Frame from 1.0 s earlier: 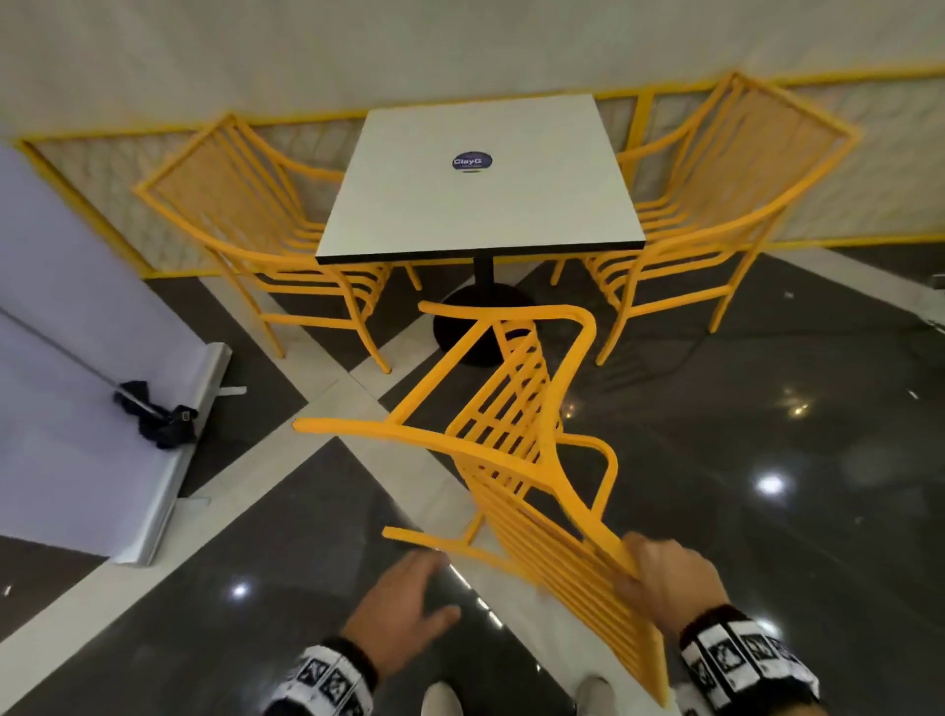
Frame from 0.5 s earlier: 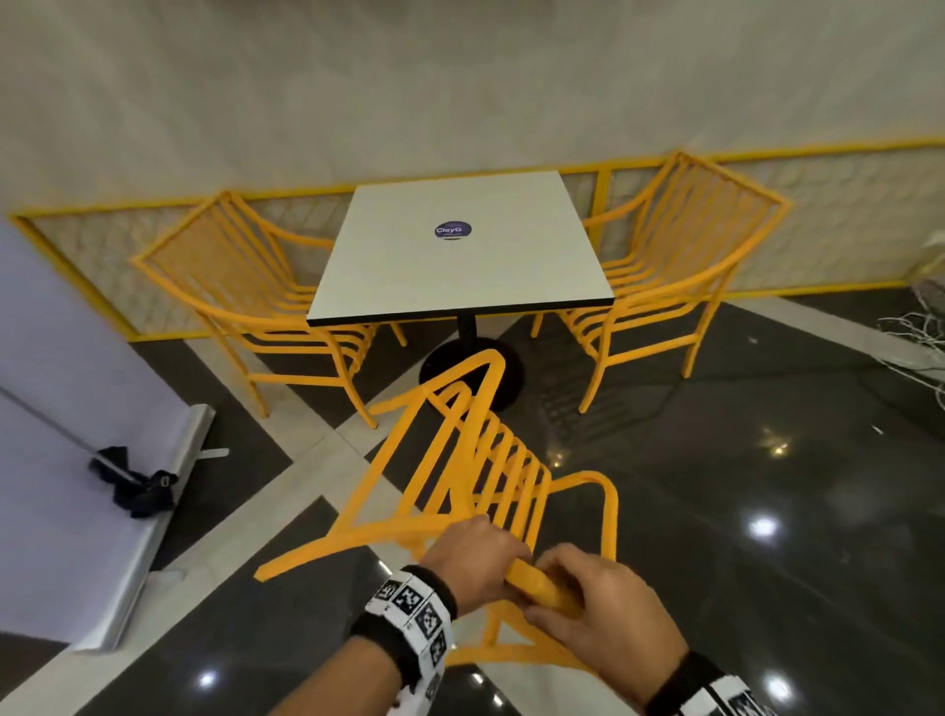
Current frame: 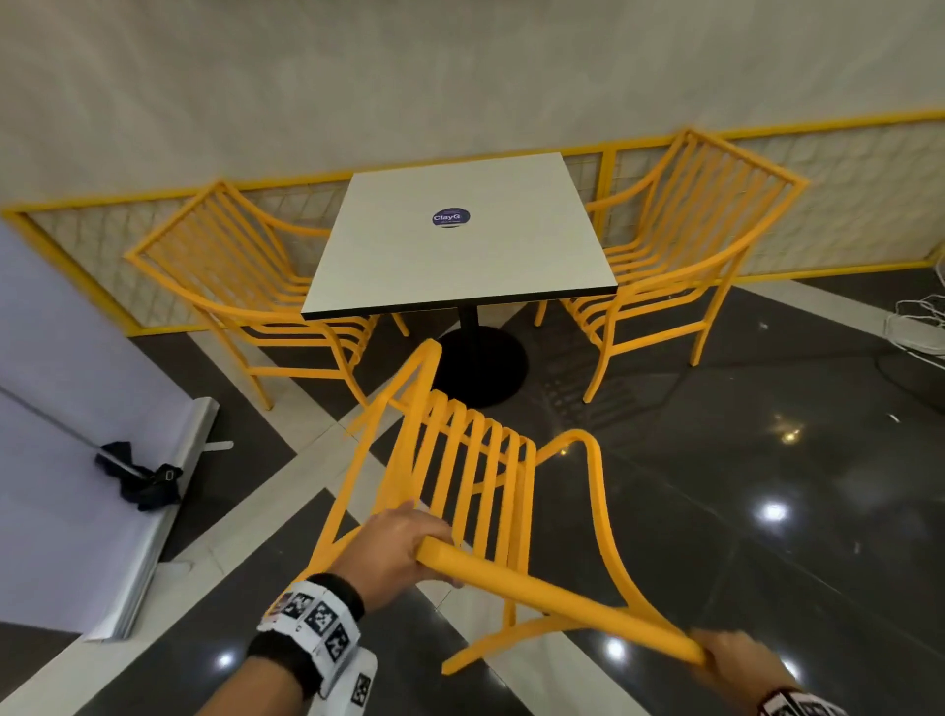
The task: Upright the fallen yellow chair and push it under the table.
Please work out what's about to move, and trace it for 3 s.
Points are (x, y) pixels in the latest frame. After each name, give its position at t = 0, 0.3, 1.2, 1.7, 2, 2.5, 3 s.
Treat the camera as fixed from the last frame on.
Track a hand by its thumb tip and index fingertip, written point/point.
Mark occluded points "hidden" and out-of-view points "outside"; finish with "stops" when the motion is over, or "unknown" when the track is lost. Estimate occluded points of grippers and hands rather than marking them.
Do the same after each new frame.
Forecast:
yellow slatted armchair: (472, 509) (444, 500) (448, 534) (449, 537) (455, 536) hidden hidden
left hand: (466, 585)/(450, 570) (360, 548)/(366, 517) (306, 639)/(324, 601) (313, 654)/(319, 602) unknown
right hand: (674, 680)/(668, 649) (637, 551)/(638, 536) (591, 581)/(581, 575) (571, 604)/(575, 595) (501, 632)/(498, 594) unknown

